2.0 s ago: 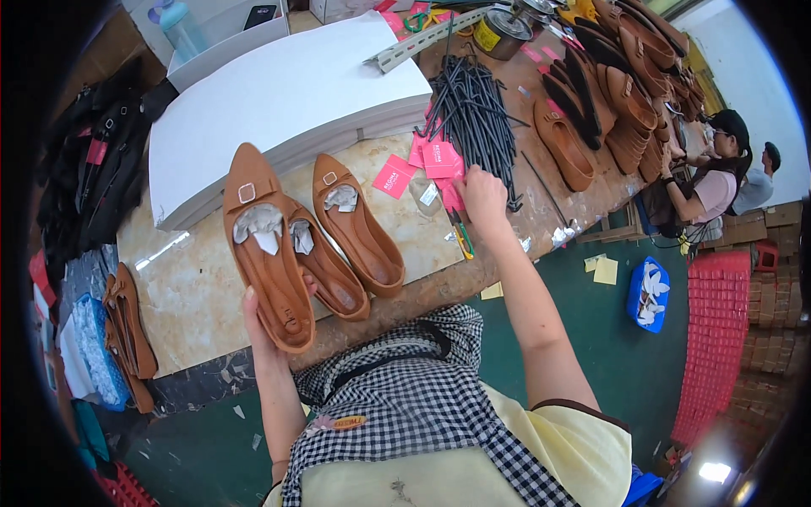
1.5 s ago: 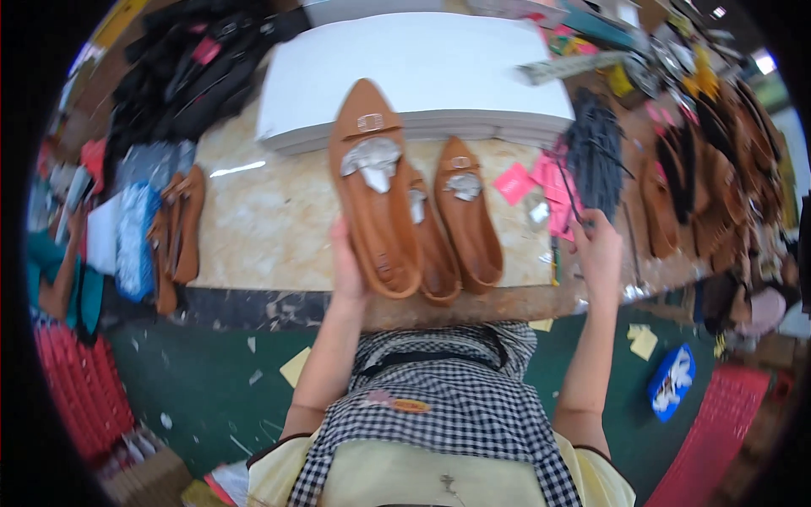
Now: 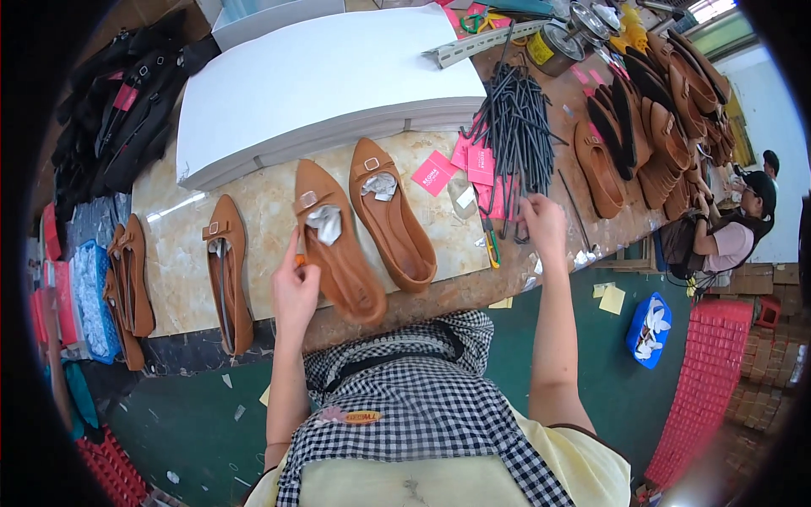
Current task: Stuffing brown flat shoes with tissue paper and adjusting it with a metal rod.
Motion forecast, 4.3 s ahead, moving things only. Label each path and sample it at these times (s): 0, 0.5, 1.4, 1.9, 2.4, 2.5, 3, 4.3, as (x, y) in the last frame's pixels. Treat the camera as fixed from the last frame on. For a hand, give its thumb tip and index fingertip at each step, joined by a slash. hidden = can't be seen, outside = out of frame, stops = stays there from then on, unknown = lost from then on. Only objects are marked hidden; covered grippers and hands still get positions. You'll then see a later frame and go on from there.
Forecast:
brown flat shoe with buckle: (337, 241) (304, 210) (280, 254) (273, 270) (273, 270) (273, 270) (273, 270) hidden
brown flat shoe with buckle: (392, 215) (392, 215) (392, 215) (349, 236) (326, 223) (328, 231) (340, 254) hidden
brown flat shoe with buckle: (598, 169) (598, 169) (598, 169) (598, 169) (598, 169) (598, 169) (598, 169) (612, 178)
thin dark rod: (522, 177) (348, 210) (295, 258) (271, 281) (271, 281) (271, 281) (271, 281) hidden
thin dark rod: hidden hidden hidden (502, 194) (350, 211) (345, 210) (362, 263) hidden
left hand: (317, 258)/(299, 234) (294, 231)/(311, 216) (278, 264)/(262, 244) (343, 244)/(357, 233) (313, 247)/(319, 215) (312, 256)/(325, 223) (325, 282)/(310, 252) (141, 203)/(138, 190)
right hand: (515, 201)/(522, 205) (381, 266)/(376, 241) (494, 202)/(496, 194) (506, 218)/(510, 209) (382, 255)/(377, 237) (372, 244)/(370, 227) (404, 260)/(398, 221) (604, 200)/(611, 197)

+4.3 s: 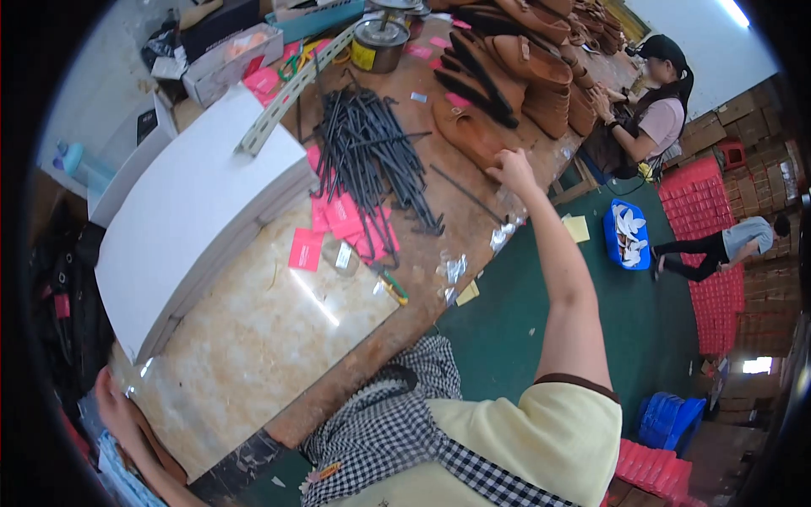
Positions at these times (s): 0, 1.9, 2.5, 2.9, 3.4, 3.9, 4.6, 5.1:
brown flat shoe with buckle: (471, 132) (231, 394) (229, 390) (207, 418) stops
brown flat shoe with buckle: hidden (542, 146) (282, 348) (299, 320) (246, 358) stops
brown flat shoe with buckle: hidden (426, 175) (425, 177) (342, 227) (248, 357) (248, 357) (248, 357) (282, 323)
white tissue paper sheet: hidden hidden hidden hidden (162, 240) (160, 234) (252, 356) (272, 310)
left hand: (116, 407)/(108, 397) (227, 411)/(230, 396) (252, 384)/(220, 380) (351, 386)/(337, 377) (154, 244)/(137, 225) (153, 239)/(128, 226) (251, 361)/(241, 350) (360, 362)/(348, 365)
right hand: (476, 157)/(483, 149) (554, 140)/(554, 126) (445, 210)/(448, 186) (386, 265)/(383, 254) (322, 341)/(300, 325) (292, 272)/(273, 233) (295, 360)/(270, 306) (285, 304)/(265, 299)

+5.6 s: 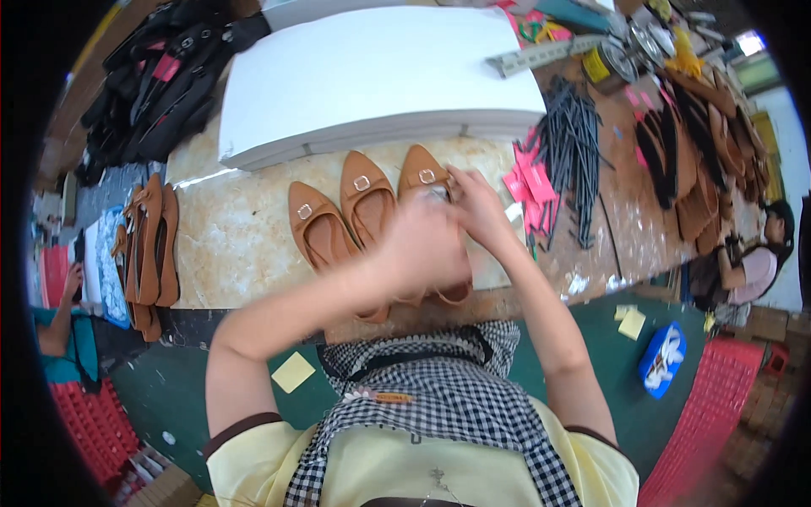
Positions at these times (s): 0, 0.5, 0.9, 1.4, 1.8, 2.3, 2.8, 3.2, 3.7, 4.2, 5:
brown flat shoe with buckle: (370, 209) (370, 209) (370, 209) (372, 236) (371, 228) (381, 227) stops
brown flat shoe with buckle: (431, 203) (430, 214) (428, 227) stops
white tissue paper sheet: (380, 74) (446, 174) (384, 242) (366, 210) (369, 198) stops
white tissue paper sheet: hidden hidden hidden hidden (365, 76) (365, 68) (394, 112) (343, 247) (341, 256) (312, 231) (333, 200)
left hand: (452, 254)/(434, 231) (475, 232)/(465, 214) (388, 227)/(375, 193) (434, 302)/(419, 300) (428, 298)/(409, 294) (384, 76)/(371, 43) (421, 158)/(416, 148) (372, 255)/(358, 217) (397, 312)/(388, 308) (380, 303)/(372, 303) (299, 256)/(341, 239)
right hand: (443, 207)/(451, 169) (522, 225)/(509, 198) (416, 258)/(430, 183) (379, 212)/(364, 192) (383, 199)/(385, 161) (452, 241)/(461, 196) (490, 217)/(485, 183) (390, 270)/(382, 199) (346, 246)/(330, 234) (315, 217)/(311, 184) (536, 216)/(543, 186)

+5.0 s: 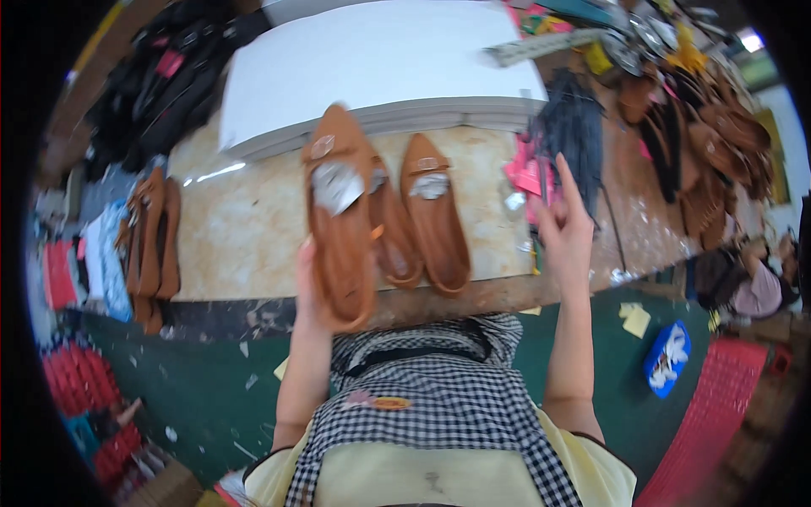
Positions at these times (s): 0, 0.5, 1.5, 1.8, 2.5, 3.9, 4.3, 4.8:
brown flat shoe with buckle: (341, 218) (334, 189) (274, 250) stops
brown flat shoe with buckle: (393, 226) (393, 226) (381, 211) (365, 230) (335, 194) (316, 249) stops
brown flat shoe with buckle: (435, 213) (435, 213) (435, 213) (435, 213) (435, 213) (426, 234) (367, 210) (338, 199)
thin dark rod: (542, 171) (375, 198) (271, 269) stops
thin dark rod: hidden hidden (555, 164) (553, 158) (369, 197) (312, 265) stops
thin dark rod: hidden hidden hidden hidden hidden (593, 192) (530, 166) (382, 206)
white tissue paper sheet: (430, 186) (430, 186) (430, 186) (430, 186) (430, 186) (429, 206) (364, 174) (338, 163)
white tissue paper sheet: (376, 179) (376, 179) (369, 181) (358, 188) (334, 155) (323, 194) hidden hidden
white tissue paper sheet: (337, 186) (336, 165) (262, 225) stops
left hand: (301, 240)/(344, 226) (299, 219)/(330, 189) (365, 239)/(347, 213) (344, 243)/(369, 225) (299, 220)/(339, 199) (396, 238)/(401, 224) (334, 222)/(373, 210) (317, 219)/(352, 198)
right hand: (540, 205)/(546, 175) (400, 256)/(393, 225) (553, 190)/(561, 193) (554, 193)/(563, 189) (400, 255)/(394, 228) (600, 192)/(587, 182) (504, 202)/(503, 197) (419, 259)/(413, 235)

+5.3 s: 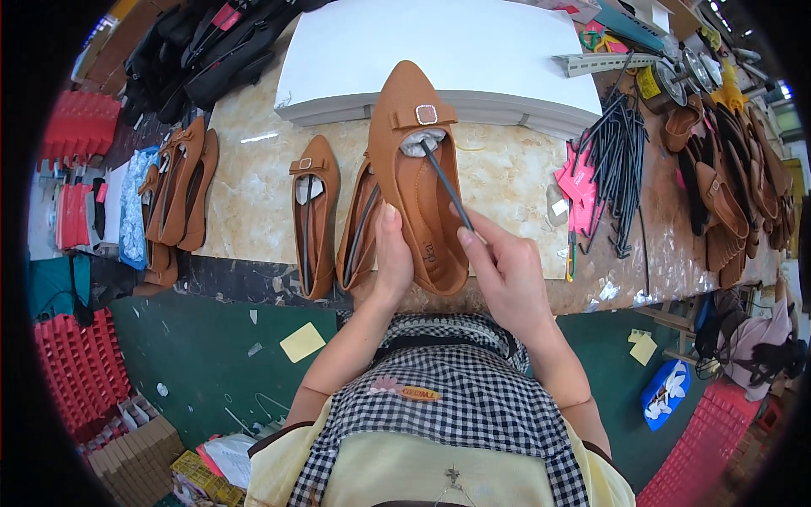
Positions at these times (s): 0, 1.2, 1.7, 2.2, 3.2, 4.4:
brown flat shoe with buckle: (314, 215) (230, 194) hidden hidden hidden hidden
brown flat shoe with buckle: (359, 226) (255, 178) hidden hidden hidden hidden
brown flat shoe with buckle: (419, 180) (280, 224) hidden hidden hidden hidden
brown flat shoe with buckle: (720, 199) hidden hidden (722, 215) (439, 180) (438, 214)
stack of nested brown shoes: hidden hidden hidden (716, 181) (697, 168) (688, 206)
left hand: (384, 202)/(415, 189) (265, 217)/(263, 194) (233, 95)/(240, 78) (261, 85)/(257, 76) (432, 168)/(438, 163) (419, 200)/(433, 193)
right hand: (467, 235)/(459, 206) (536, 251)/(533, 230) (573, 277)/(572, 259) (710, 232)/(713, 226) (686, 202)/(709, 192) (688, 328)/(669, 310)

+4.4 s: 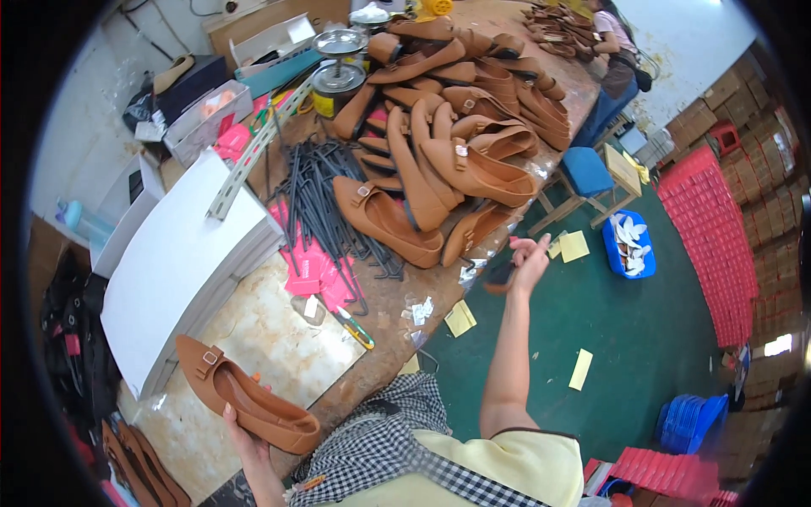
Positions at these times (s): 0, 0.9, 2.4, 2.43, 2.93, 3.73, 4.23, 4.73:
brown flat shoe with buckle: (247, 395) (199, 429) stops
brown flat shoe with buckle: (387, 222) (268, 339) (192, 410) stops
brown flat shoe with buckle: (479, 171) (460, 193) (265, 367) (265, 367) (265, 367) (267, 355) (236, 380) (236, 380)
white tissue paper sheet: hidden (157, 290) (182, 306) (206, 329) (253, 404) (262, 331) (253, 339) (253, 339)
white tissue paper sheet: hidden hidden hidden hidden hidden (177, 284) (180, 286) (253, 409)
left hand: (225, 403)/(240, 379) (239, 361)/(244, 351) (218, 314)/(212, 303) (239, 349)/(232, 336) (228, 375)/(219, 353) (332, 392)/(318, 393) (215, 320)/(212, 317) (209, 389)/(201, 366)
right hand: (548, 237)/(513, 247) (454, 206)/(449, 185) (280, 348)/(281, 299) (287, 341)/(286, 307) (282, 422)/(240, 365) (272, 322)/(255, 287) (294, 342)/(291, 295) (254, 409)/(216, 367)

